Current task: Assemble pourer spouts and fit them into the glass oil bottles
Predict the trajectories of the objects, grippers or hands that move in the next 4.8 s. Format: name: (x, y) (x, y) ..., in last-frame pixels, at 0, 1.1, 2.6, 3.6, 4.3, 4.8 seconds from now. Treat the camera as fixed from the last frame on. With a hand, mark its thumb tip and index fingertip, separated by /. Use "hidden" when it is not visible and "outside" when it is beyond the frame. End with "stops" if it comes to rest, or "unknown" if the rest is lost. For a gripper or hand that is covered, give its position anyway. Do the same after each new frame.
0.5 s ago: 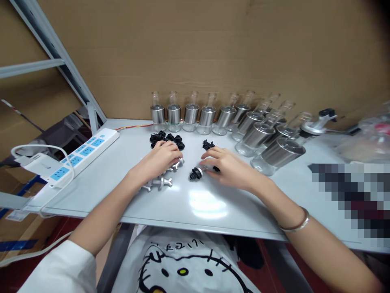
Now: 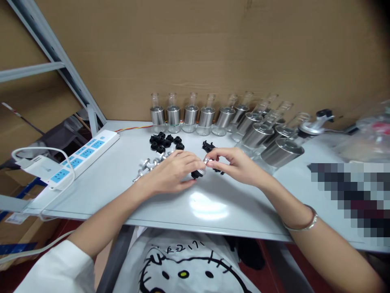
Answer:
silver pourer spout with black stopper: (200, 169) (208, 172) (202, 157) (201, 162) (203, 165) (203, 165)
left hand: (195, 179)/(205, 170) (204, 183)/(217, 173) (192, 160)/(199, 154) (198, 161)/(196, 166) (199, 165)/(198, 167) (199, 164)/(198, 168)
right hand: (206, 163)/(205, 166) (214, 155)/(212, 165) (206, 163)/(214, 170) (204, 167)/(201, 164) (206, 168)/(206, 167) (205, 169)/(205, 165)

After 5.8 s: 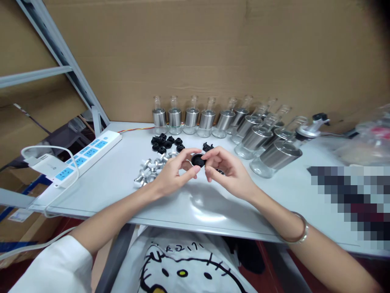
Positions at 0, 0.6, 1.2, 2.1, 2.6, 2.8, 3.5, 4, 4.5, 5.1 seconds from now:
silver pourer spout with black stopper: (198, 160) (200, 165) (199, 170) (199, 168) (201, 161) (199, 160) (201, 163) (201, 165) (200, 163) (201, 168)
left hand: (200, 169)/(201, 154) (198, 172)/(202, 160) (195, 178)/(199, 164) (193, 177)/(190, 168) (195, 169)/(201, 162) (197, 166)/(194, 163) (198, 164)/(194, 164) (200, 166)/(194, 167) (199, 169)/(192, 171) (201, 171)/(191, 182)
right hand: (203, 168)/(204, 161) (199, 172)/(198, 162) (202, 178)/(203, 165) (196, 181)/(208, 171) (201, 171)/(204, 161) (204, 166)/(194, 156) (206, 164)/(204, 160) (203, 167)/(202, 170) (205, 167)/(200, 166) (203, 167)/(206, 176)

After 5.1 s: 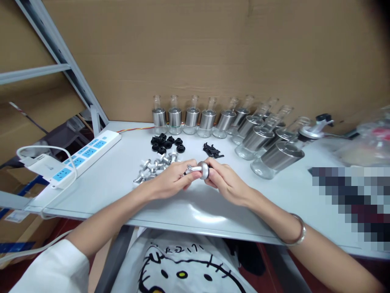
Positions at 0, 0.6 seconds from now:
right hand: (204, 168)/(207, 177) (208, 159)/(202, 164)

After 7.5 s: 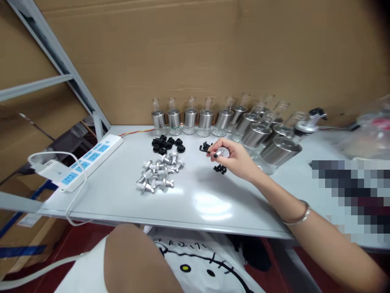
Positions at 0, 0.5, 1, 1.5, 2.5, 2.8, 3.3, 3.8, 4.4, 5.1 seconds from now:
silver pourer spout with black stopper: (222, 153) (218, 154) (223, 157) (212, 151) (202, 161) (205, 163) (203, 160) (203, 156) (218, 135) (226, 139)
glass oil bottle with steel sleeve: (158, 120) (158, 120) (158, 120) (158, 120) (158, 120) (158, 120) (158, 120) (158, 120) (157, 120) (199, 163)
right hand: (212, 157)/(212, 154) (212, 158)/(206, 156) (213, 157)/(208, 161) (213, 149)/(206, 147) (208, 155)/(203, 156) (209, 154)/(203, 157) (200, 166)/(198, 150) (200, 164)/(199, 148) (216, 148)/(207, 143) (223, 143)/(221, 136)

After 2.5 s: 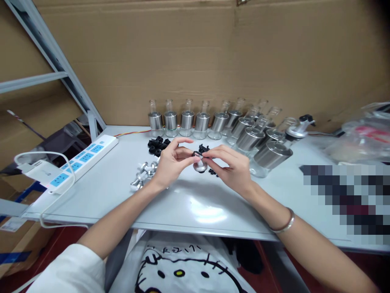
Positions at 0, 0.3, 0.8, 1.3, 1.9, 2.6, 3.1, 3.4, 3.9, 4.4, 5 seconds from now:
silver pourer spout with black stopper: (200, 164) (203, 165) (199, 163) (200, 158) (217, 134) (227, 140) (215, 140) (212, 147) (210, 156) (209, 153) (208, 151)
glass oil bottle with steel sleeve: (156, 121) (156, 121) (156, 121) (156, 121) (155, 122) (197, 166) (200, 186) (200, 180) (202, 183) (206, 190) (205, 188)
left hand: (204, 159)/(193, 145) (205, 161)/(197, 149) (203, 159)/(192, 153) (200, 152)/(194, 147) (163, 116)/(153, 109) (213, 155)/(194, 148) (217, 191)/(201, 170) (213, 201)/(201, 163) (210, 209)/(211, 167) (217, 217)/(214, 179) (216, 216)/(209, 170)
right hand: (205, 157)/(201, 159) (207, 157)/(201, 160) (198, 168)/(196, 153) (197, 167)/(197, 150) (213, 151)/(205, 146) (220, 146)/(218, 140) (206, 175)/(212, 135) (202, 175)/(203, 147) (206, 173)/(203, 157) (210, 162)/(205, 156) (206, 169)/(217, 148)

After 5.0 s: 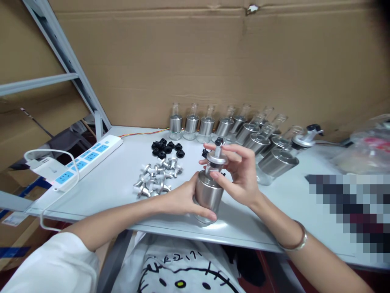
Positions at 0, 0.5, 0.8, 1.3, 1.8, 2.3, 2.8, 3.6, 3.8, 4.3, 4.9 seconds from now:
silver pourer spout with black stopper: (216, 157) (190, 98) (141, 75) (154, 103) (158, 104) stops
glass oil bottle with steel sleeve: (208, 194) (189, 147) (150, 110) (158, 124) stops
silver pourer spout: hidden hidden hidden hidden hidden (178, 170) (176, 170) (199, 185) (205, 180) (204, 180) (201, 185)
left hand: (219, 222)/(213, 175) (199, 160)/(184, 135) (160, 114)/(144, 100) (163, 125)/(155, 115) (164, 124)/(150, 113) (163, 148)/(164, 154) (173, 168)/(177, 167) (201, 179)/(198, 189) (208, 174)/(202, 186) (211, 184)/(202, 194) (206, 184)/(192, 198)
right hand: (211, 174)/(223, 154) (263, 139)/(267, 149) (275, 127)/(267, 159) (261, 123)/(255, 153) (242, 142)/(244, 146) (235, 167)/(244, 164) (229, 173)/(243, 172) (201, 181)/(212, 192) (207, 179)/(219, 187) (205, 176)/(216, 190) (218, 168)/(219, 170)

